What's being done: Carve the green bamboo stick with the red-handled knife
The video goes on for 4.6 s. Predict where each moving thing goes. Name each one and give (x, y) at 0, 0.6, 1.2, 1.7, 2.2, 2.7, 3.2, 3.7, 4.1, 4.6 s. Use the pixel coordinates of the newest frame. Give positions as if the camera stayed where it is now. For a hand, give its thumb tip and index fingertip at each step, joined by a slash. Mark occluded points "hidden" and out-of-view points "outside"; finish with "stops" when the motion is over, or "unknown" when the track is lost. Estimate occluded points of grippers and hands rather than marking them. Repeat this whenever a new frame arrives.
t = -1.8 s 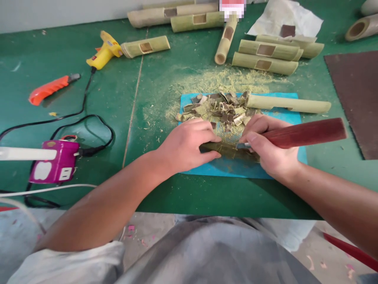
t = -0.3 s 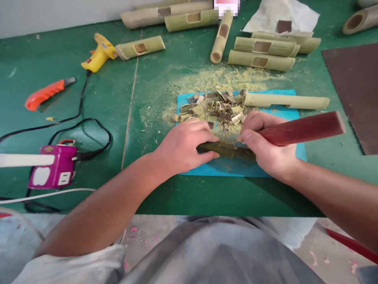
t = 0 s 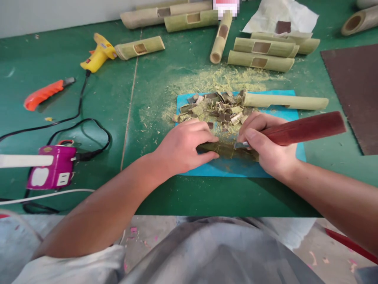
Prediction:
red-handled carving knife: (291, 133) (292, 132) (291, 131) (291, 131) (291, 131) (292, 133) (292, 133) (293, 133) (274, 140) (270, 139)
right hand: (238, 131)/(249, 147) (239, 130)/(249, 147) (237, 129)/(248, 146) (238, 127)/(249, 144) (238, 129)/(248, 145) (238, 132)/(247, 147) (238, 132)/(247, 147) (239, 132)/(247, 147) (224, 143)/(231, 149) (223, 144)/(228, 149)

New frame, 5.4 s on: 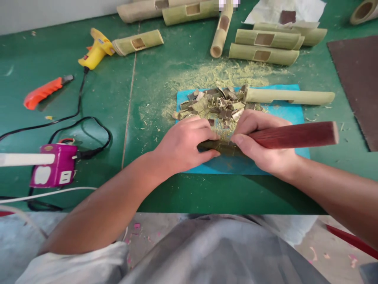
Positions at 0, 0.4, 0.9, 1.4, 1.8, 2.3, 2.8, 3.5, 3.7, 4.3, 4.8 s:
red-handled carving knife: (283, 137) (275, 135) (277, 135) (283, 137) (273, 135) (272, 135) (275, 137) (276, 132) (275, 132) (274, 133) (302, 129)
right hand: (228, 138)/(243, 147) (226, 140)/(232, 145) (229, 139)/(239, 148) (232, 138)/(239, 146) (225, 142)/(230, 144) (224, 140)/(230, 143) (227, 140)/(238, 147) (226, 138)/(235, 143) (226, 137)/(234, 144) (227, 137)/(238, 144) (246, 130)/(252, 144)

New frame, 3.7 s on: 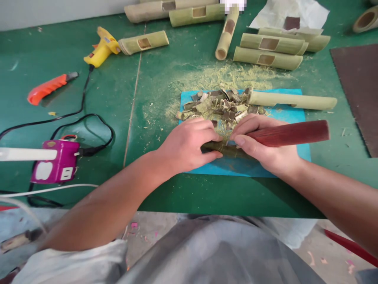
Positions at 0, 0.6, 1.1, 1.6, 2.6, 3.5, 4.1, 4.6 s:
red-handled carving knife: (279, 136) (278, 136) (306, 134) (301, 133) (302, 133) (303, 133) (301, 137) (292, 139)
right hand: (230, 139)/(238, 145) (231, 139)/(242, 146) (250, 132)/(256, 146) (245, 132)/(251, 147) (246, 131)/(252, 147) (243, 131)/(252, 147) (243, 133)/(248, 147) (239, 136)/(245, 149)

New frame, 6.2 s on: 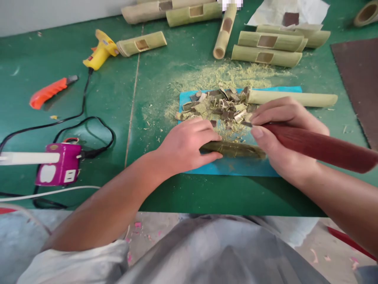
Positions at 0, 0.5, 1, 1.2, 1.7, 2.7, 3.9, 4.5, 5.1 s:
red-handled carving knife: (308, 143) (238, 167) (177, 104) (176, 104) (198, 131) (197, 151) (184, 146) (196, 156) (193, 151)
left hand: (221, 153)/(219, 140) (240, 185)/(251, 159) (192, 119)/(204, 110) (154, 100)/(187, 98) (216, 142)/(220, 130) (227, 150)/(228, 153) (224, 145)/(226, 148) (236, 152)/(238, 152) (233, 149)/(234, 149)
right hand: (251, 129)/(255, 130) (234, 135)/(229, 138) (243, 159)/(247, 145) (244, 154)/(247, 149) (243, 149)/(241, 146) (242, 150)/(244, 151) stops

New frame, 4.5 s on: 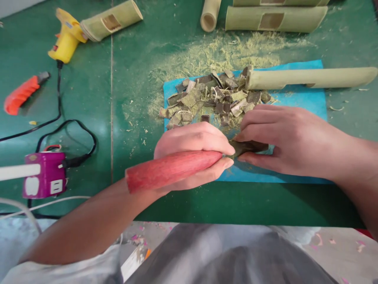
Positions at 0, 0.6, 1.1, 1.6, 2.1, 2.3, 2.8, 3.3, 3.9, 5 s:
red-handled carving knife: (180, 166) (175, 161) (181, 164) (164, 167) (179, 165) (181, 170) (162, 171) (154, 170) (163, 167) (156, 167)
dark green bamboo stick: (236, 148) (235, 148) (236, 148) (229, 149) (234, 149) (234, 149) (228, 149) stops
left hand: (233, 158)/(235, 158) (228, 154)/(229, 156) (232, 159)/(238, 160) (221, 152)/(221, 165) (234, 166)/(234, 158) (231, 167)/(234, 162) (220, 154)/(215, 166) (216, 151)/(213, 160) (219, 152)/(213, 164) (216, 152)/(211, 161)

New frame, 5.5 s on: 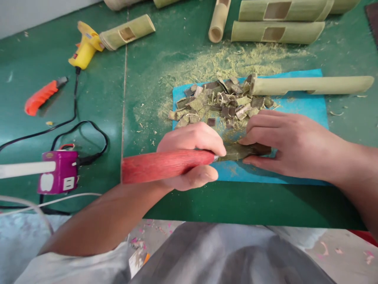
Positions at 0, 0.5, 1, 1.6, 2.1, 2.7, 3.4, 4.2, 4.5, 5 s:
red-handled carving knife: (174, 163) (190, 170) (179, 177) (167, 172) (175, 171) (170, 170) (199, 205) (348, 126) (315, 132) (294, 139)
left hand: (233, 180)/(226, 160) (239, 175)/(235, 167) (224, 158)/(224, 170) (224, 156)/(215, 168) (226, 161)/(222, 164) (222, 157)/(219, 165) (260, 200)/(257, 134) (216, 157)/(209, 150) (220, 152)/(218, 144) (221, 152)/(216, 143)
right hand: (245, 154)/(250, 153) (245, 153)/(251, 154) (244, 154)/(248, 154) (244, 154)/(249, 154) (244, 153)/(248, 154) (245, 153)/(250, 155) (228, 182)/(212, 161) (264, 128)/(277, 126) (245, 135)/(251, 132) (237, 148)/(238, 149)

